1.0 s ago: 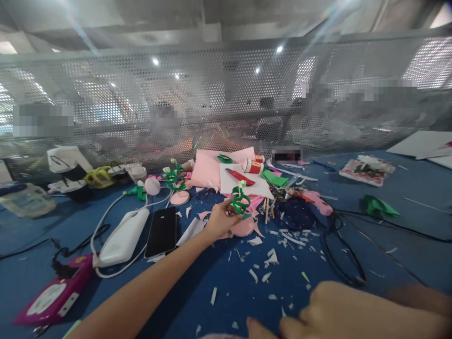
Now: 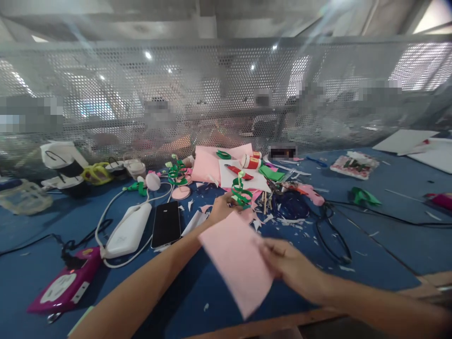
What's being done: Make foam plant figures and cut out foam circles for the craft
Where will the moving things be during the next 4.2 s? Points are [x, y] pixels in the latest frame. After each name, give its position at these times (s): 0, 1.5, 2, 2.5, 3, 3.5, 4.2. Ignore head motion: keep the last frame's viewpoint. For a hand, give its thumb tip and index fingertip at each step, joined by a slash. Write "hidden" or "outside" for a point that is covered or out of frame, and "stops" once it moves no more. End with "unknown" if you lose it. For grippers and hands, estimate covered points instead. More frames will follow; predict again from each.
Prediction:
pink foam sheet: [239, 262] [277, 219] [274, 198] [272, 181] [283, 170] [294, 208] [278, 208]
right hand: [258, 248]/[249, 262] [276, 204]/[277, 211] [277, 190]/[276, 186] [276, 187]/[280, 178] [283, 176]/[286, 174] [293, 200]/[285, 195] [284, 206]/[286, 204]

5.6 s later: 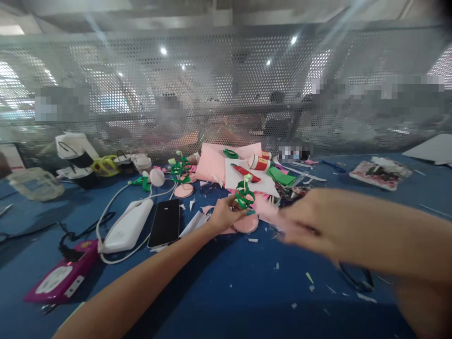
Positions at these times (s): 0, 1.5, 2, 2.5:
pink foam sheet: [272, 213] [245, 264] [253, 208] [243, 240]
green spiral foam plant on pink base: [245, 203] [246, 202] [246, 193] [246, 195]
right hand: [287, 229]/[306, 240] [276, 269]/[275, 275] [277, 235]/[272, 246] [276, 235]/[275, 245]

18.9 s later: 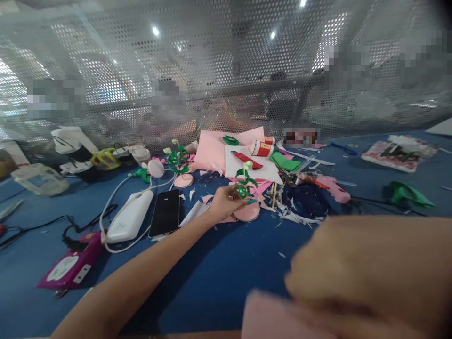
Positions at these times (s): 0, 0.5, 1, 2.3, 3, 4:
green spiral foam plant on pink base: [246, 192] [245, 192] [243, 191] [244, 182] [246, 181] [242, 185]
left hand: [250, 200]/[247, 195] [248, 201]/[246, 197] [246, 201]/[243, 194] [250, 191]/[243, 184] stops

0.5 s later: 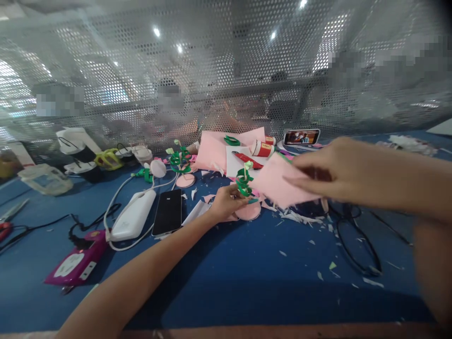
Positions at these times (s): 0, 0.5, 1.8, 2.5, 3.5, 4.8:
pink foam sheet: [282, 182] hidden [283, 191] stops
green spiral foam plant on pink base: [246, 191] [245, 191] [246, 181] [247, 180] [244, 184] [244, 184]
left hand: [249, 201]/[247, 197] [247, 200]/[245, 194] [252, 190]/[245, 184] stops

